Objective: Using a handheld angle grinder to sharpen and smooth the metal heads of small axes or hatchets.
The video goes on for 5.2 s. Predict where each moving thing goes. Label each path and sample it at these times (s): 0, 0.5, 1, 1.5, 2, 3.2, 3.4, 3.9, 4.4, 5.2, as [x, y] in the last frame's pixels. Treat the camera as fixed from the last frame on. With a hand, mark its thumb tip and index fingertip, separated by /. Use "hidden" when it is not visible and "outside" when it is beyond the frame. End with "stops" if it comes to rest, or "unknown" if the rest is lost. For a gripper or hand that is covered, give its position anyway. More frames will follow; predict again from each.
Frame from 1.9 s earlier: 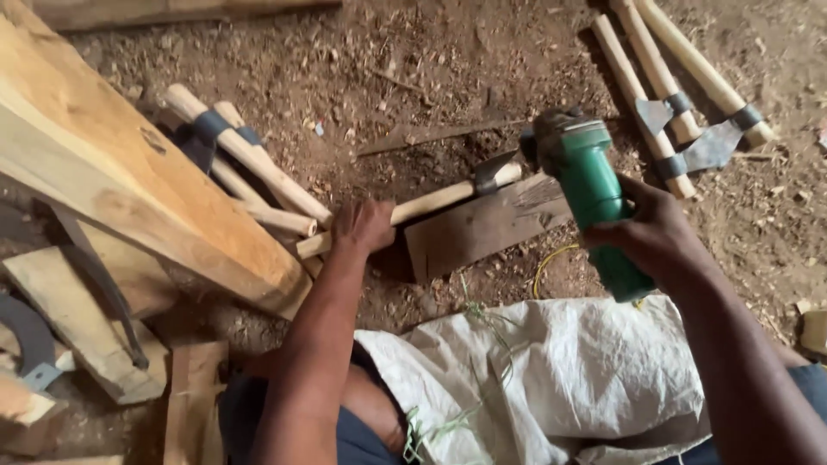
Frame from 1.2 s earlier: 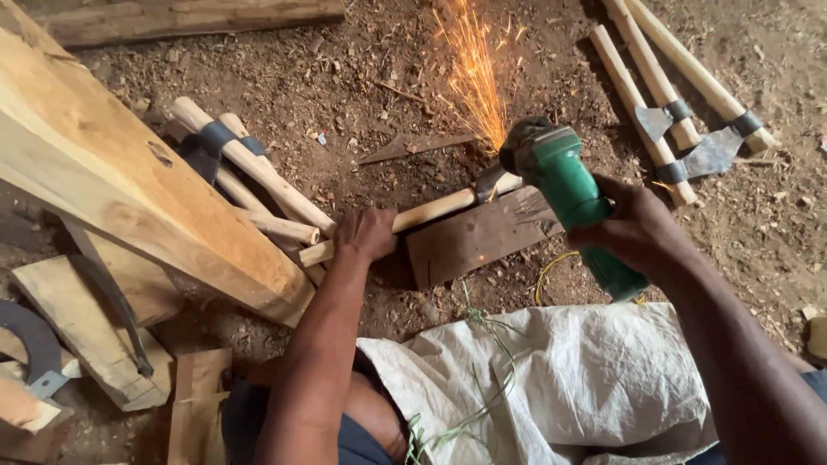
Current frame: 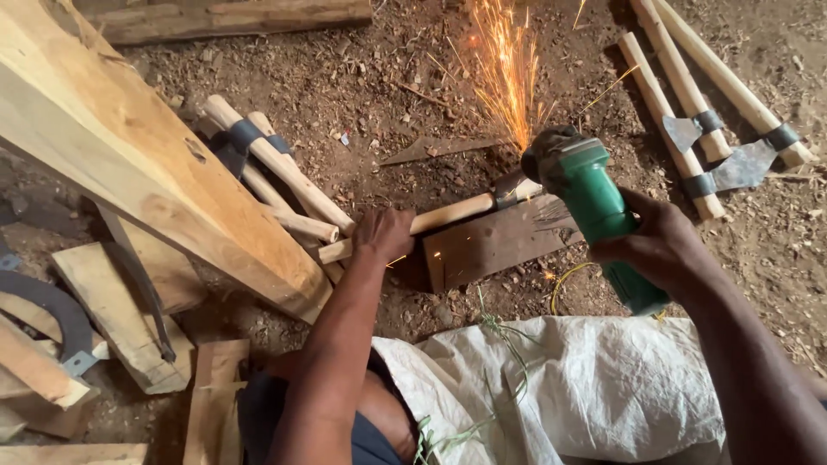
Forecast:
green angle grinder: [597, 211] [601, 207] [597, 211] [588, 219] [592, 217] [589, 224] [567, 224] [631, 229] [588, 236] [588, 237]
wooden-handled hatchet: [443, 216] [442, 216] [440, 218] [437, 221] [437, 221] [436, 218] [431, 218] [439, 182] [443, 185] [449, 200]
left hand: [400, 234]/[403, 225] [399, 238]/[403, 228] [398, 235]/[402, 225] [405, 240]/[403, 226] [404, 241]/[402, 227] [404, 237]/[400, 224] [403, 236]/[400, 223] [397, 207]/[391, 189] [405, 200]/[405, 182] [425, 218]/[419, 205]
right hand: [588, 255]/[601, 192] [598, 250]/[608, 195] [592, 251]/[604, 193] [585, 256]/[594, 196] [589, 258]/[598, 200] [580, 266]/[596, 205] [565, 269]/[578, 207] [616, 269]/[640, 212] [582, 275]/[597, 218] [581, 273]/[592, 220]

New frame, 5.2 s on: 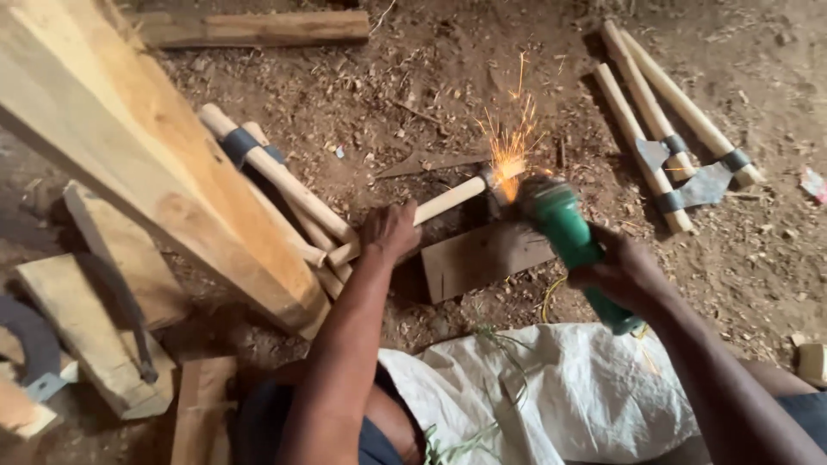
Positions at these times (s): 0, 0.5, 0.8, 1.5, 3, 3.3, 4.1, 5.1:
green angle grinder: [574, 245] [571, 246] [569, 246] [568, 244] [573, 250] [575, 246] [565, 241] [551, 248]
left hand: [413, 224]/[406, 210] [394, 215]/[397, 217] [393, 209]/[398, 211] [389, 242]/[394, 221] [389, 234]/[392, 225] [385, 233]/[387, 229] [386, 233]/[390, 226] [390, 231]/[395, 226]
right hand: [568, 280]/[577, 229] [570, 284]/[581, 232] [563, 281]/[572, 235] [561, 280]/[564, 233] [565, 282]/[570, 235] [568, 277]/[573, 241] [562, 273]/[566, 232] [548, 283]/[553, 245]

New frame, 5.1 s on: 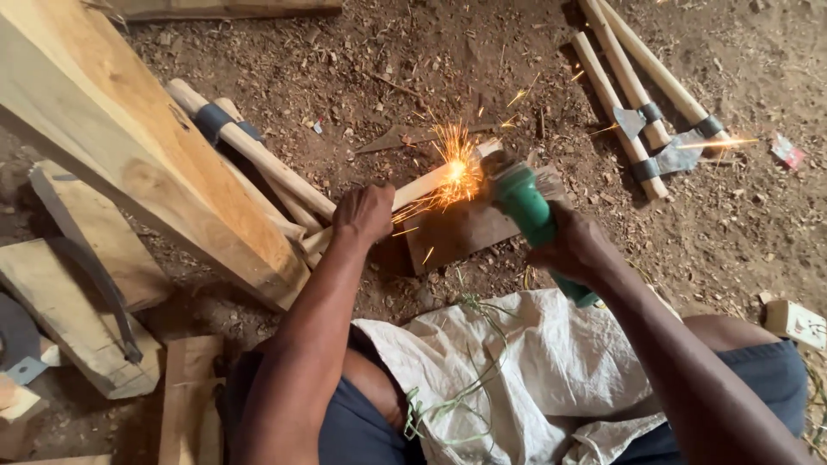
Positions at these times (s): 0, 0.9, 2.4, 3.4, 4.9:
green angle grinder: [536, 223] [549, 225] [581, 225] [559, 226] [558, 223]
right hand: [533, 258]/[539, 220] [547, 261]/[550, 223] [576, 262]/[581, 219] [555, 263]/[559, 224] [555, 258]/[562, 227]

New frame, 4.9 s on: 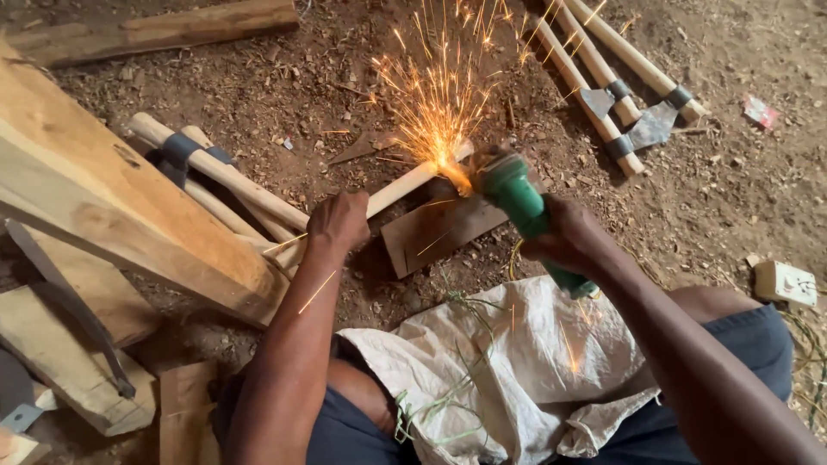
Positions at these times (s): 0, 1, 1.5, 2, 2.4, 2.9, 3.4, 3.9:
green angle grinder: [529, 216] [544, 212] [536, 211] [530, 212] [520, 212] [513, 203] [514, 196] [517, 196]
right hand: [530, 251]/[534, 219] [537, 247]/[543, 212] [534, 249]/[540, 217] [526, 250]/[534, 218] [517, 248]/[525, 214] [514, 238]/[524, 205] [511, 228]/[520, 201] [510, 228]/[520, 199]

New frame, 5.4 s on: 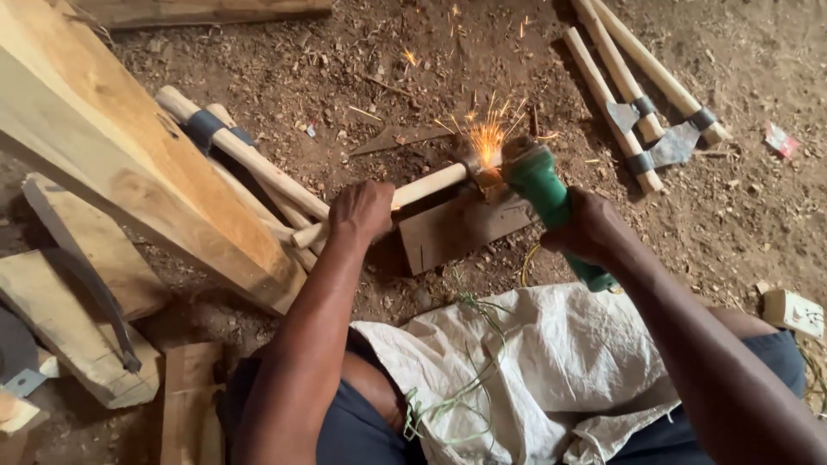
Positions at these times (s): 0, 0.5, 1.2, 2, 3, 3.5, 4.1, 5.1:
green angle grinder: [552, 207] [546, 217] [561, 214] [563, 216] [555, 220] [552, 224] [556, 223] [559, 217]

